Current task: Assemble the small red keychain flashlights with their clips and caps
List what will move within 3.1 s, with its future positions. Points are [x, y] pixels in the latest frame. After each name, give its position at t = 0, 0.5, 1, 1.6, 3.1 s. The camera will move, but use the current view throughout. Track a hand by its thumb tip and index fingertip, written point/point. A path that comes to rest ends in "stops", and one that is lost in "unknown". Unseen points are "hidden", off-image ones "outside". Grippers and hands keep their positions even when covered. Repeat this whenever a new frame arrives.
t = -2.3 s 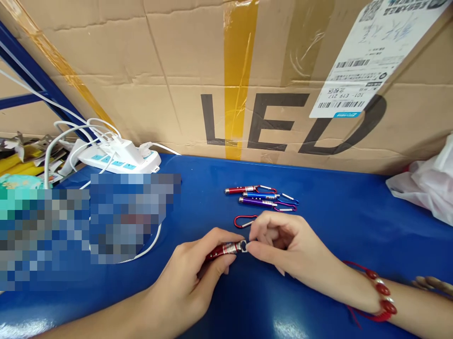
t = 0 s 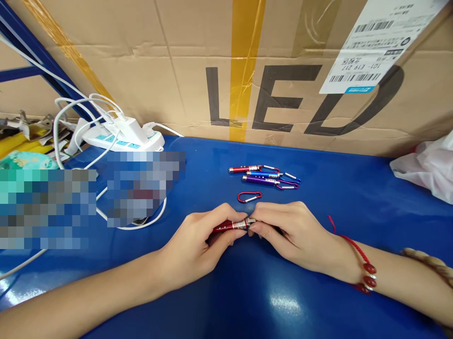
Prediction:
red keychain flashlight: [230, 226] [231, 225] [240, 231] [233, 223] [226, 218]
small silver end cap: [251, 222] [250, 221] [251, 228] [247, 223] [245, 215]
left hand: [240, 230]/[244, 231] [237, 229]/[244, 231] [237, 230]/[245, 237] [238, 226]/[256, 222] [238, 219]/[247, 216]
right hand: [250, 223]/[256, 236] [249, 222]/[253, 237] [250, 225]/[252, 243] [243, 220]/[256, 252] [267, 181]/[270, 203]

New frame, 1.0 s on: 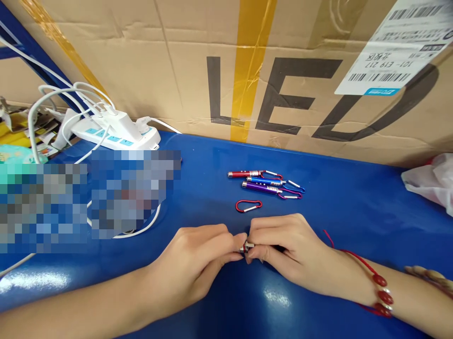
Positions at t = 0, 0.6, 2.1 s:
red keychain flashlight: [236, 250] [229, 240] [221, 234]
small silver end cap: [249, 246] [245, 240] [243, 231]
left hand: [233, 248]/[241, 256] [234, 244]/[254, 241] [234, 237]/[245, 232]
right hand: [248, 242]/[249, 263] [240, 239]/[253, 273] [271, 200]/[271, 221]

